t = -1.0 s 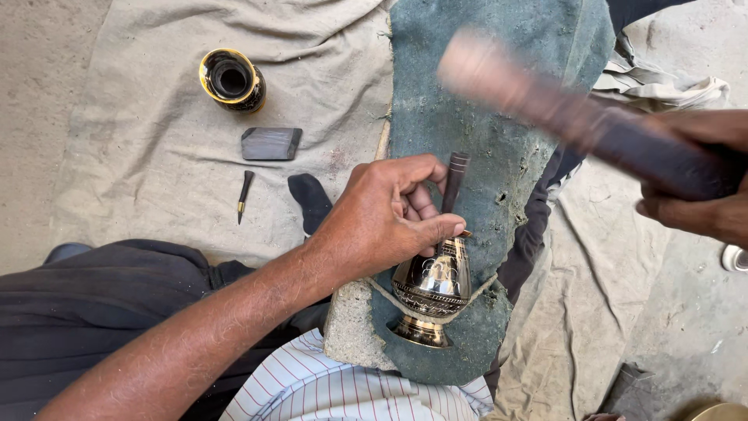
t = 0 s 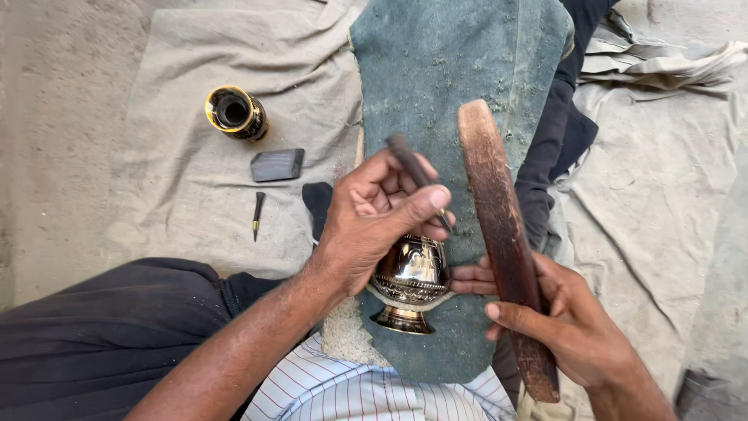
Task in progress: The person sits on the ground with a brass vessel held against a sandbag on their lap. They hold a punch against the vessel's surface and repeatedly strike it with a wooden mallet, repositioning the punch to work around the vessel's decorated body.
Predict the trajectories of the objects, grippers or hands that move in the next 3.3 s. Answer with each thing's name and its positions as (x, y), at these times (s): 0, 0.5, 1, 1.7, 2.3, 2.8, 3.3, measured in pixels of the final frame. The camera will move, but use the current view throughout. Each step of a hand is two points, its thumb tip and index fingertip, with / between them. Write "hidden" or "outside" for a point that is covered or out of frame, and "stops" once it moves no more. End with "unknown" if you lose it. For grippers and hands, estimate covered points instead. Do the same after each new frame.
wooden mallet stick: (506, 248) (659, 237) (626, 246) (709, 313) (685, 178) (535, 129) (639, 18)
dark punch with ringed end: (418, 178) (456, 195) (486, 215) (498, 204) (474, 198) (423, 183) (399, 198)
left hand: (437, 195)/(435, 176) (455, 231)/(456, 178) (475, 250)/(498, 198) (480, 244)/(505, 189) (462, 237)/(480, 188) (432, 218)/(420, 192) (420, 225)/(399, 224)
right hand: (492, 303)/(484, 251) (577, 280)/(596, 250) (585, 314)/(593, 281) (608, 368)/(637, 354) (646, 293)/(667, 255) (610, 164)/(564, 101) (568, 95)/(582, 61)

